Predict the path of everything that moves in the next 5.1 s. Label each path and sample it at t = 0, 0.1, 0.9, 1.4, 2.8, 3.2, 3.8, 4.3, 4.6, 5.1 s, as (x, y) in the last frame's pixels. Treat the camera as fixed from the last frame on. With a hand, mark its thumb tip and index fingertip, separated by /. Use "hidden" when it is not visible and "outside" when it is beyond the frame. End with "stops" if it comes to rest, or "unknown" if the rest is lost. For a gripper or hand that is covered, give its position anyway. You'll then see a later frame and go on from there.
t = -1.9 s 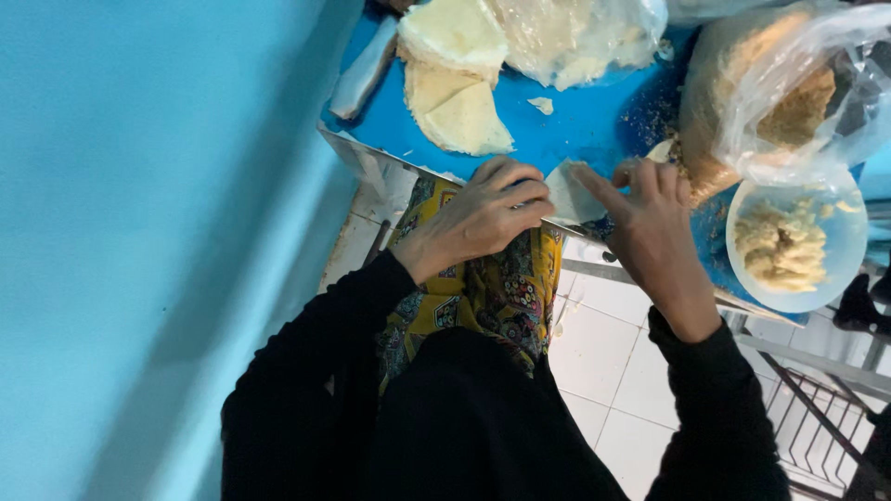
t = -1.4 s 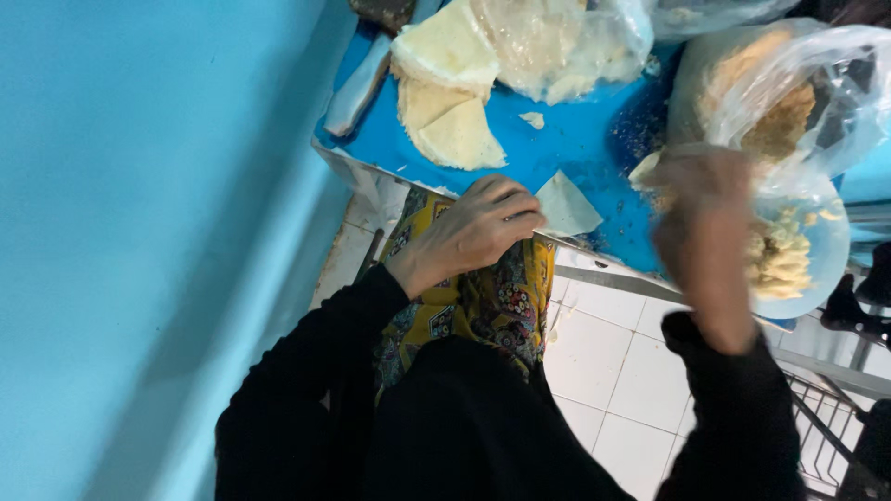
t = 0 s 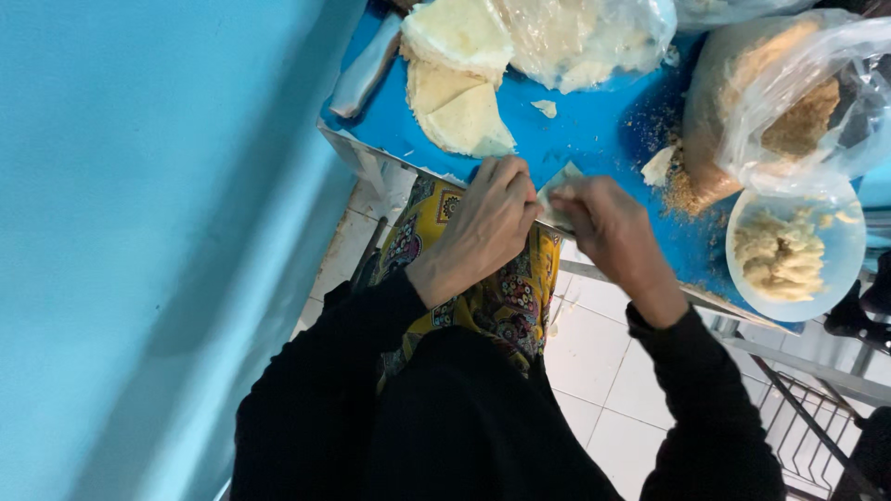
thin pale pastry wrapper: (560, 192) (563, 193) (575, 195) (573, 183) (570, 196) (564, 192) (603, 161) hidden hidden hidden
thin pale pastry wrapper: hidden hidden hidden hidden hidden hidden (482, 122) (505, 144) (542, 219) (651, 140)
left hand: (538, 211)/(526, 202) (540, 210)/(528, 202) (552, 234)/(564, 211) (551, 203)/(562, 195) (551, 206)/(553, 194) (535, 231)/(538, 194) (461, 134)/(452, 100) (490, 149)/(483, 134) (505, 179)/(503, 138) (537, 181)/(545, 152)
right hand: (571, 206)/(577, 189) (573, 209)/(568, 195) (609, 210)/(613, 170) (582, 210)/(586, 164) (583, 210)/(590, 154) (576, 227)/(583, 188) (598, 162)/(626, 114) (521, 174)/(574, 84) (553, 214)/(582, 142) (659, 165)/(671, 129)

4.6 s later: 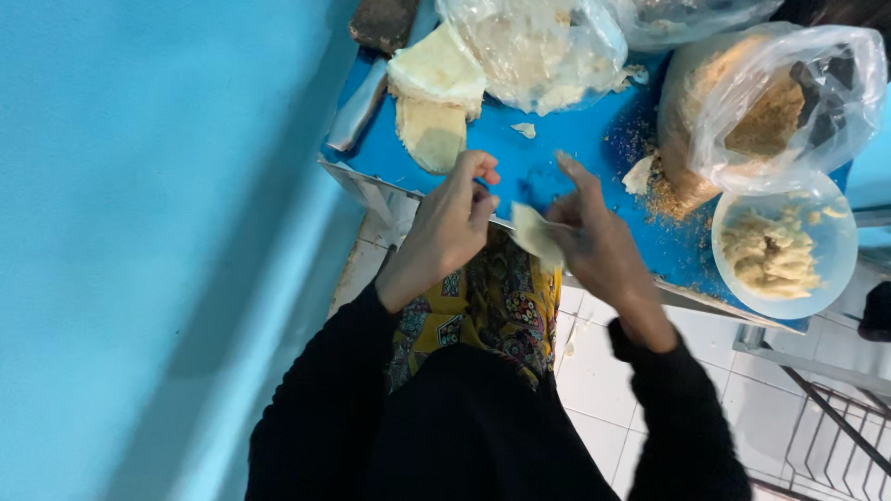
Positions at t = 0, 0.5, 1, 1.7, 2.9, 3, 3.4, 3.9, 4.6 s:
thin pale pastry wrapper: (536, 234) (632, 152) (553, 191) (535, 190) (569, 220) (569, 220) (557, 220) (569, 221) (569, 221)
thin pale pastry wrapper: hidden hidden hidden (627, 186) (508, 171) (508, 171) (499, 154) (495, 160) (495, 160)
left hand: (496, 198)/(491, 161) (526, 198)/(531, 171) (538, 180)/(555, 172) (522, 173)/(527, 156) (539, 242)/(545, 235) (538, 242)/(545, 234) (522, 208)/(534, 189) (535, 239)/(543, 230) (537, 241)/(533, 235)
right hand: (547, 228)/(567, 159) (642, 174)/(648, 140) (566, 210)/(595, 155) (657, 184)/(684, 160) (677, 281)/(672, 249) (631, 250)/(603, 215) (597, 214)/(585, 179) (756, 181)/(742, 165) (731, 121)/(737, 104)

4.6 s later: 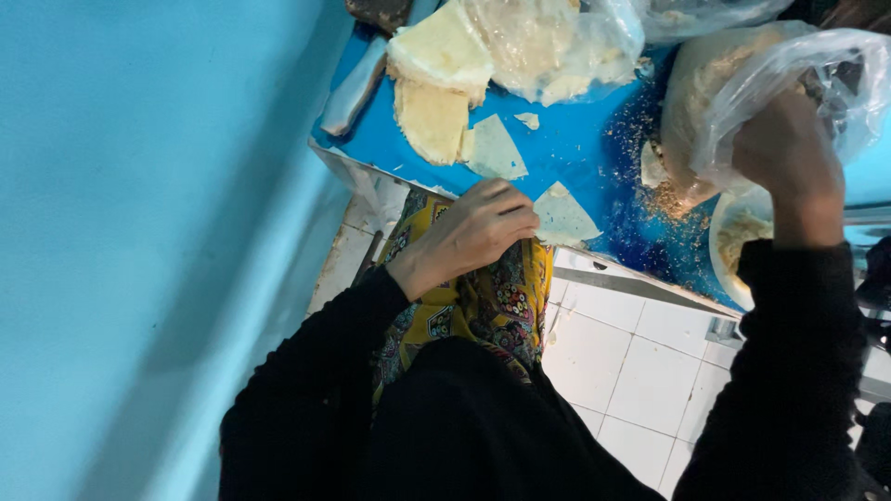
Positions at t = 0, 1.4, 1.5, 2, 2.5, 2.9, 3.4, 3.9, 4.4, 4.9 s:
thin pale pastry wrapper: (564, 216) (565, 213) (564, 214) (557, 200) (562, 196) (558, 196) (558, 207) (559, 192) hidden hidden
thin pale pastry wrapper: (494, 149) (494, 149) (494, 149) (494, 149) (494, 149) (494, 149) (494, 149) (493, 137) (546, 194) (552, 204)
left hand: (533, 234)/(529, 229) (539, 243)/(554, 226) (541, 246)/(555, 229) (541, 224)/(549, 219) (548, 219)/(550, 209) (541, 220)/(545, 209) (535, 242)/(534, 215) (531, 188)/(515, 144) (567, 239)/(569, 218) (524, 240)/(535, 206)
right hand: (727, 118)/(733, 102) (603, 228)/(612, 187) (605, 226)/(606, 189) (566, 223)/(568, 178) (570, 214)/(576, 183) (571, 223)/(580, 181) (572, 224)/(574, 203) (573, 198)/(593, 149) (693, 187)/(701, 153) (727, 316)/(734, 290)

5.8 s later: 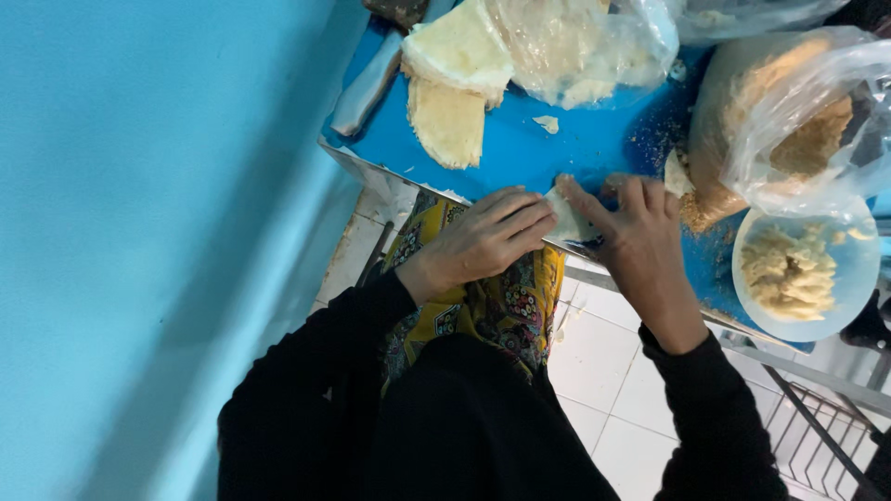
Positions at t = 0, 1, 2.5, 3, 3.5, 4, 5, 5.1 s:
thin pale pastry wrapper: (568, 216) (571, 209) (574, 206) (568, 205) (566, 189) (570, 190) (572, 185) (574, 195)
left hand: (541, 242)/(553, 218) (540, 239)/(547, 215) (554, 250)/(560, 226) (543, 240)/(556, 227) (557, 216)/(558, 206) (552, 211)/(551, 209) (544, 214)/(548, 204) (543, 215)/(550, 204)
right hand: (589, 223)/(563, 180) (768, 137)/(768, 118) (608, 222)/(625, 189) (578, 234)/(596, 199) (575, 211)/(579, 174) (575, 214)/(587, 178) (586, 212)/(593, 184) (587, 214)/(595, 184)

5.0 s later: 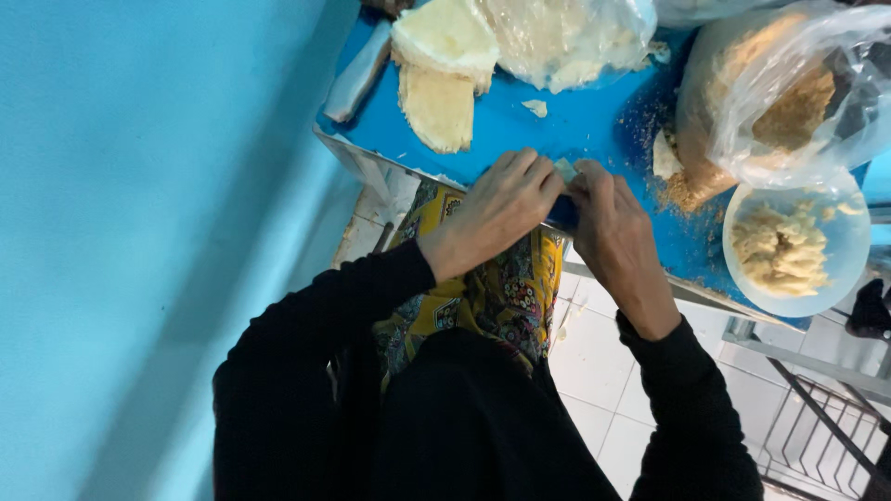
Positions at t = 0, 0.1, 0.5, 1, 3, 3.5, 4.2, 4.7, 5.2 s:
thin pale pastry wrapper: (565, 173) (568, 182) (561, 192) (602, 156) hidden hidden hidden hidden hidden
clear plastic bag of pastry sheets: (568, 36) (568, 36) (568, 36) (568, 36) outside hidden hidden outside outside
large plastic bag of rolled pastries: (714, 10) (714, 10) (714, 10) (714, 10) (714, 10) (714, 10) outside outside outside
small rolled pastry stick: hidden hidden hidden hidden hidden (566, 7) outside outside hidden
left hand: (538, 202)/(542, 191) (538, 202)/(544, 191) (543, 225)/(533, 190) (550, 168)/(554, 136) outside unknown
right hand: (579, 198)/(584, 168) (580, 199)/(586, 168) (573, 222)/(576, 184) (614, 149)/(639, 113) outside (677, 127)/(765, 62) outside outside outside

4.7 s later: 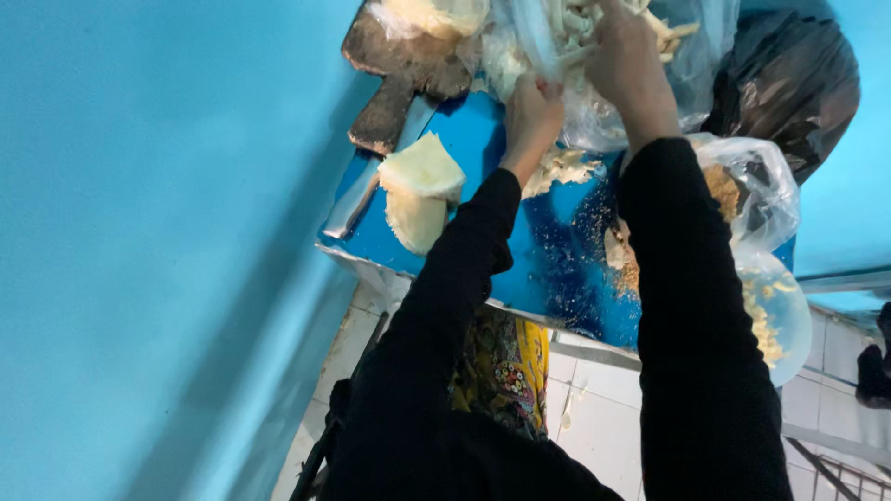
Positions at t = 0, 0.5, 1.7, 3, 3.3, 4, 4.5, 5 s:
large plastic bag of rolled pastries: (606, 58) (612, 41) (615, 49) (614, 55) (618, 85) stops
pile of pastry scraps: (560, 168) (560, 168) (560, 168) (560, 168) (561, 162) (515, 150) (454, 81) (452, 104)
left hand: (571, 64)/(552, 64) (581, 16)/(557, 43) outside (618, 122)/(621, 77) (538, 168)/(534, 128) (521, 136)/(525, 109) (475, 88)/(464, 66) (410, 157)/(386, 135)
right hand: (588, 35)/outside (622, 19)/outside (648, 49)/outside (717, 26)/outside (673, 79)/(664, 35) (517, 131)/(528, 101) (500, 213)/(509, 178) (423, 185)/(434, 115)

